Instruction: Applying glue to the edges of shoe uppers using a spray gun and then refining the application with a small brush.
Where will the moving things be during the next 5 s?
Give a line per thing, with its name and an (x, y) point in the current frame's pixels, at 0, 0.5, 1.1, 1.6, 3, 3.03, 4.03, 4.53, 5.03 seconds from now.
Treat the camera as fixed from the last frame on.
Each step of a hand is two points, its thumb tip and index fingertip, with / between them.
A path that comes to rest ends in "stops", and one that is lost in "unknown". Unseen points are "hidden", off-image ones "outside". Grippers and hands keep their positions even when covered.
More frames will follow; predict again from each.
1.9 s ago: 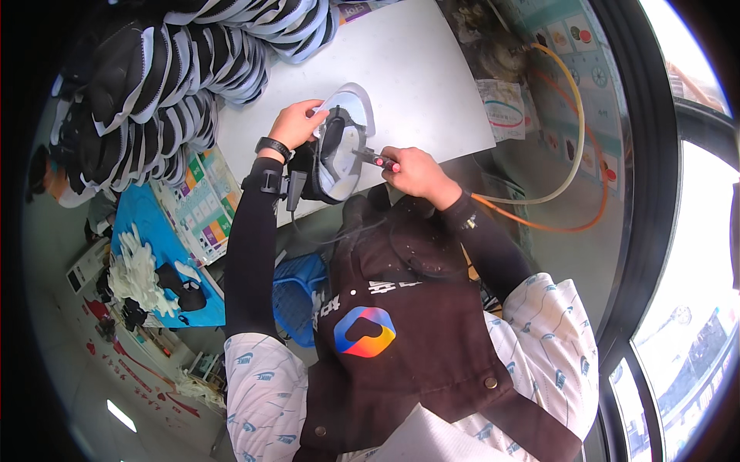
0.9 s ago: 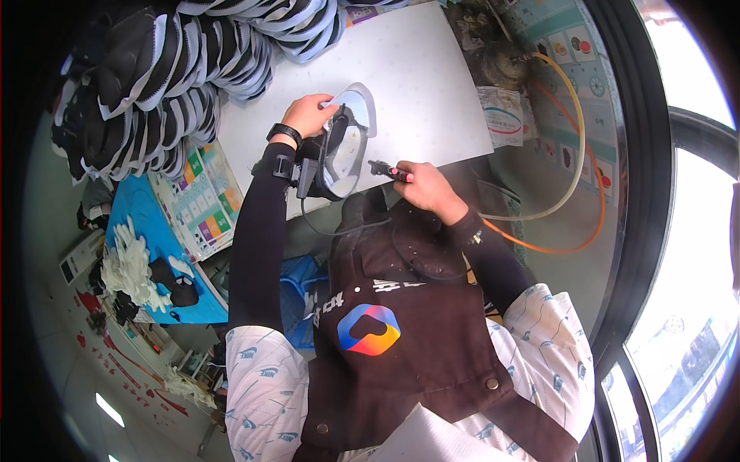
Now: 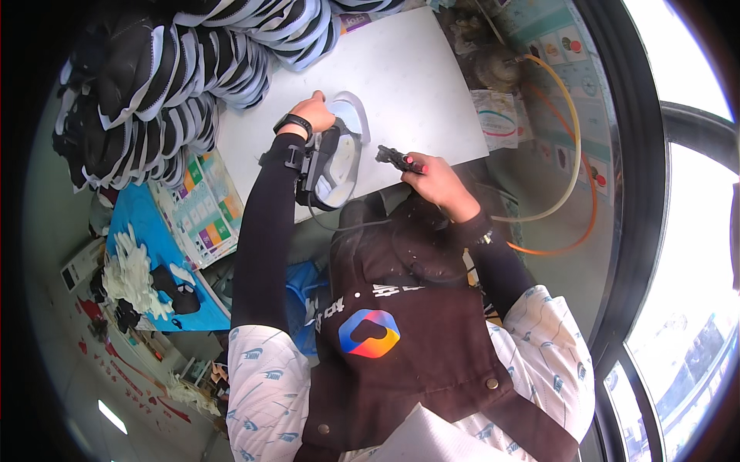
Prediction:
black shoe upper with pale blue edging: (339, 150) (328, 105) (312, 107) (337, 98) (330, 110) (329, 109) (330, 108) (318, 103) (317, 141)
glue spray gun with hoses: (399, 159) (439, 141) (439, 159) (452, 149) (414, 126) (416, 123) (412, 133) (417, 118) (409, 151)
left hand: (323, 116)/(319, 99) (273, 81)/(278, 83) (300, 134)/(295, 133) (329, 112)/(323, 122) (351, 128)/(345, 133) (351, 128)/(345, 132) (353, 125)/(347, 131) (334, 124)/(323, 121) (340, 130)/(328, 129)
right hand: (408, 175)/(406, 168) (440, 158)/(438, 150) (441, 178)/(441, 171) (457, 172)/(461, 162) (420, 143)/(418, 138) (421, 141)/(420, 135) (420, 147)/(420, 141) (424, 138)/(427, 129) (423, 170)/(421, 158)

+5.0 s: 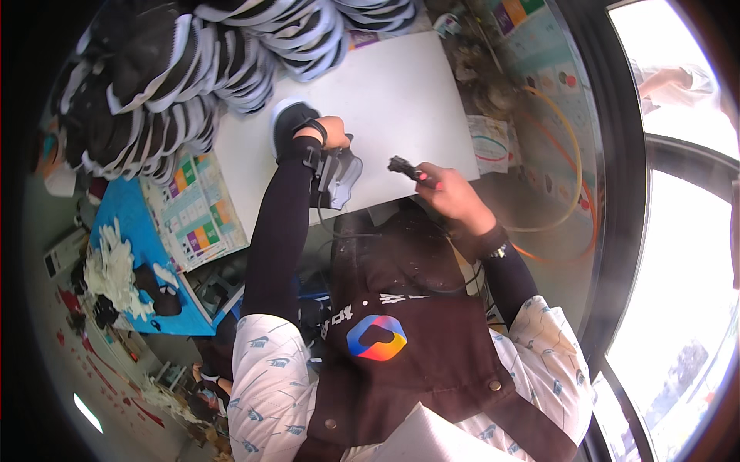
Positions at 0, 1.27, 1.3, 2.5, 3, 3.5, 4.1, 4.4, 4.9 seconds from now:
black shoe upper with pale blue edging: (319, 154) (318, 168) (317, 168) (313, 178) (311, 158) (312, 126) stops
glue spray gun with hoses: (409, 171) (390, 197) (391, 194) (386, 196) (398, 185) (397, 178) (379, 163) stops
left hand: (342, 144)/(330, 143) (345, 151)/(338, 150) (345, 151)/(338, 151) (341, 171)/(337, 168) (313, 159)/(308, 146) (345, 138)/(343, 131) (334, 140)/(334, 131) stops
right hand: (421, 189)/(420, 178) (402, 208)/(402, 202) (402, 206)/(403, 201) (397, 208)/(398, 202) (412, 204)/(407, 197) (407, 194)/(406, 186) (383, 178)/(383, 177) stops

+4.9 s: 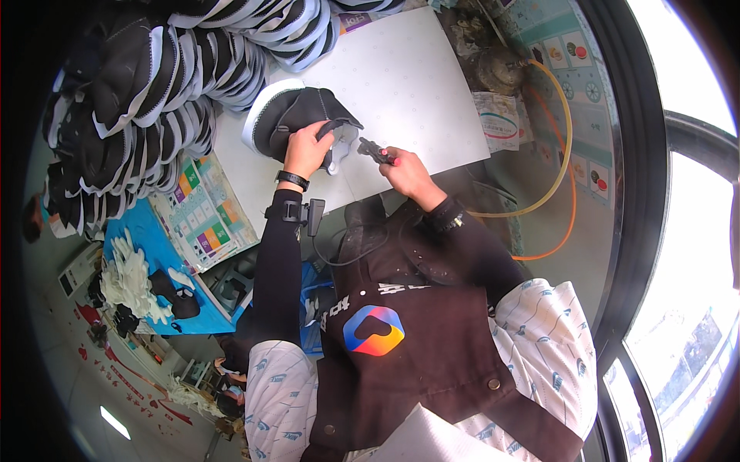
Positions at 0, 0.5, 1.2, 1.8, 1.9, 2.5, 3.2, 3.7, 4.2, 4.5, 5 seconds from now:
black shoe upper with pale blue edging: (304, 122) (303, 123) (303, 123) (303, 122) (303, 121) (304, 118) (302, 120) (300, 124) (307, 106) (314, 96) (315, 91)
glue spray gun with hoses: (375, 151) (372, 153) (371, 154) (372, 151) (369, 154) (372, 146) (371, 146) (368, 150) (387, 138) stops
left hand: (331, 133)/(329, 123) (330, 134)/(328, 124) (330, 133)/(328, 122) (331, 131)/(329, 122) (330, 130)/(329, 122) (333, 124)/(330, 119) (333, 128)/(330, 121) (326, 136)/(324, 126) (344, 94)/(335, 97) (353, 84)/(341, 85) (354, 76)/(340, 83)
right hand: (383, 164)/(386, 164) (382, 167)/(382, 165) (381, 167)/(381, 167) (382, 165)/(383, 165) (379, 167)/(380, 167) (380, 158)/(382, 160) (379, 159)/(382, 161) (374, 164)/(377, 168) (395, 155)/(396, 148) (399, 148)/(400, 143) (393, 151)/(394, 144)

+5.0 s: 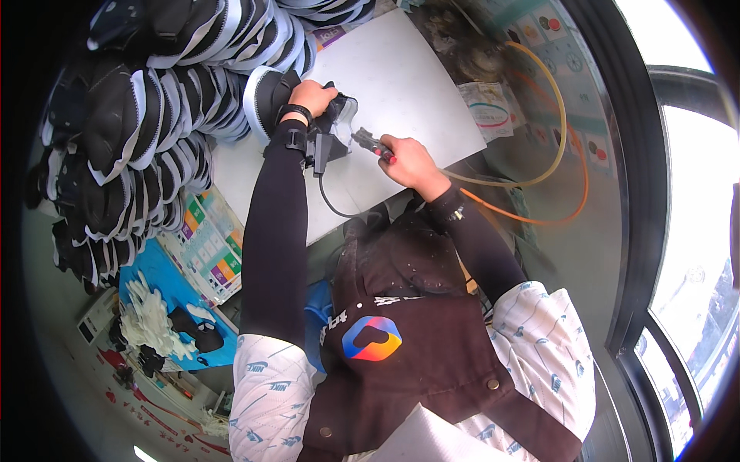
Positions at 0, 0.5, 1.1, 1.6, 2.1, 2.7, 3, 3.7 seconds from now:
black shoe upper with pale blue edging: (301, 111) (301, 107) (294, 127) (292, 145) (292, 150) (292, 177) (289, 184) (263, 217)
glue spray gun with hoses: (372, 143) (382, 136) (371, 154) (366, 159) (375, 155) (373, 174) (368, 176) (411, 104)
left hand: (335, 91)/(324, 99) (338, 87)/(325, 99) (323, 113)/(317, 116) (317, 140)/(315, 141) (320, 151)/(314, 143) (320, 189)/(305, 185) (314, 200)/(306, 199) (248, 262)/(248, 250)
right hand: (385, 158)/(385, 151) (389, 154)/(391, 147) (385, 165)/(382, 158) (380, 168)/(379, 161) (387, 171)/(386, 164) (386, 184)/(383, 181) (383, 186)/(377, 178) (416, 119)/(417, 111)

